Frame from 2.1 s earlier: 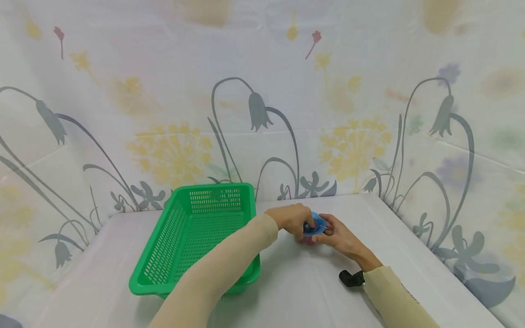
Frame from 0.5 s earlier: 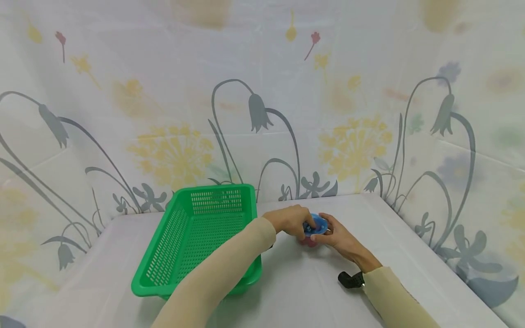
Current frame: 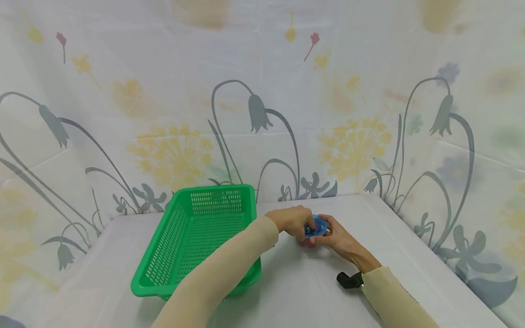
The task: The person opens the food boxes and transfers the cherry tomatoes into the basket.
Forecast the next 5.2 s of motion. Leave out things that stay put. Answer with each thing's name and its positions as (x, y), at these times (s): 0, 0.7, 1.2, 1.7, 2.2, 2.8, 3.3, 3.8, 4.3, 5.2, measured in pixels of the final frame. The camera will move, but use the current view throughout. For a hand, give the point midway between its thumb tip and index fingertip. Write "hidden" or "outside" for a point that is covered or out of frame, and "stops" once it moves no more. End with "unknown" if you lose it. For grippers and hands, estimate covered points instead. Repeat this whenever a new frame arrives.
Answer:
blue plastic lid: (315, 225) (316, 225) (319, 222) (314, 218) (309, 210) (299, 197) (302, 200) (306, 205) (298, 210) (297, 222)
clear food box of cherry tomatoes: (312, 239) (313, 238) (315, 234) (313, 232) (309, 230) (309, 230) (321, 233) (331, 235) stops
red cherry tomato: hidden hidden hidden hidden (302, 227) (301, 227) (314, 232) (324, 234) stops
red cherry tomato: hidden hidden (327, 232) (323, 227) (319, 226) (318, 226) (332, 230) (342, 232) stops
left hand: (311, 235) (312, 236) (317, 228) (312, 222) (304, 206) (292, 192) (293, 191) (297, 194) (292, 198) (294, 212)
right hand: (315, 226) (316, 225) (315, 229) (316, 224) (316, 219) (311, 222) (323, 226) (333, 228) stops

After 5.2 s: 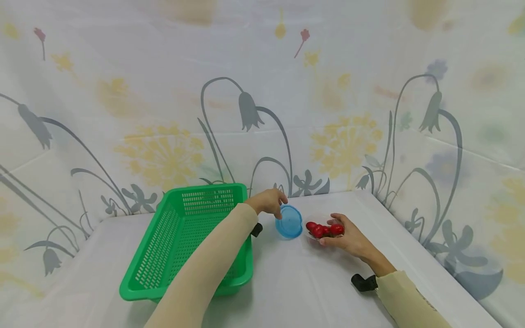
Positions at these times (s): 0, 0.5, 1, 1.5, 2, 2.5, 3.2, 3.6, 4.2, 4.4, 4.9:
blue plastic lid: (289, 221) (281, 232) stops
red cherry tomato: (317, 231) (317, 232) (315, 233) (315, 233) (315, 233) (316, 234) (290, 210) (255, 198) (227, 207) (226, 213) (223, 219)
left hand: (287, 210) (297, 213) (310, 223) (315, 228) (320, 234) (319, 235) (297, 210) (263, 199) (235, 207) (233, 211) (231, 217)

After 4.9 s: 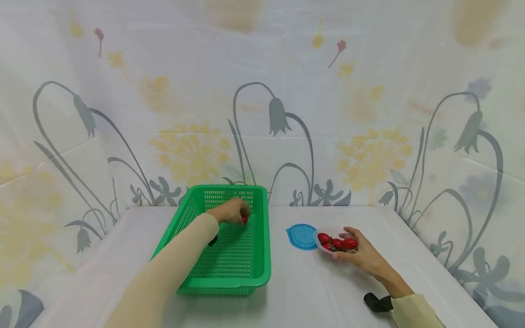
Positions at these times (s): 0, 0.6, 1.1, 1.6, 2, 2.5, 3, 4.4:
red cherry tomato: (244, 220) (244, 223) (251, 227) stops
left hand: (250, 218) (250, 219) (258, 208) (292, 213) (315, 220) (337, 235) (346, 245) (346, 240)

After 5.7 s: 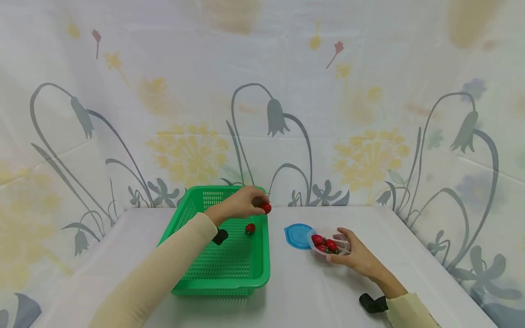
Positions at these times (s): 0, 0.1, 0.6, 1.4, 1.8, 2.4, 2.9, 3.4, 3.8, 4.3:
red cherry tomato: (266, 208) (259, 210) (248, 218) (240, 241) stops
left hand: (270, 209) (264, 211) (252, 220) (248, 229) (249, 223) (277, 213) (310, 218) (326, 229) (328, 238) (326, 240)

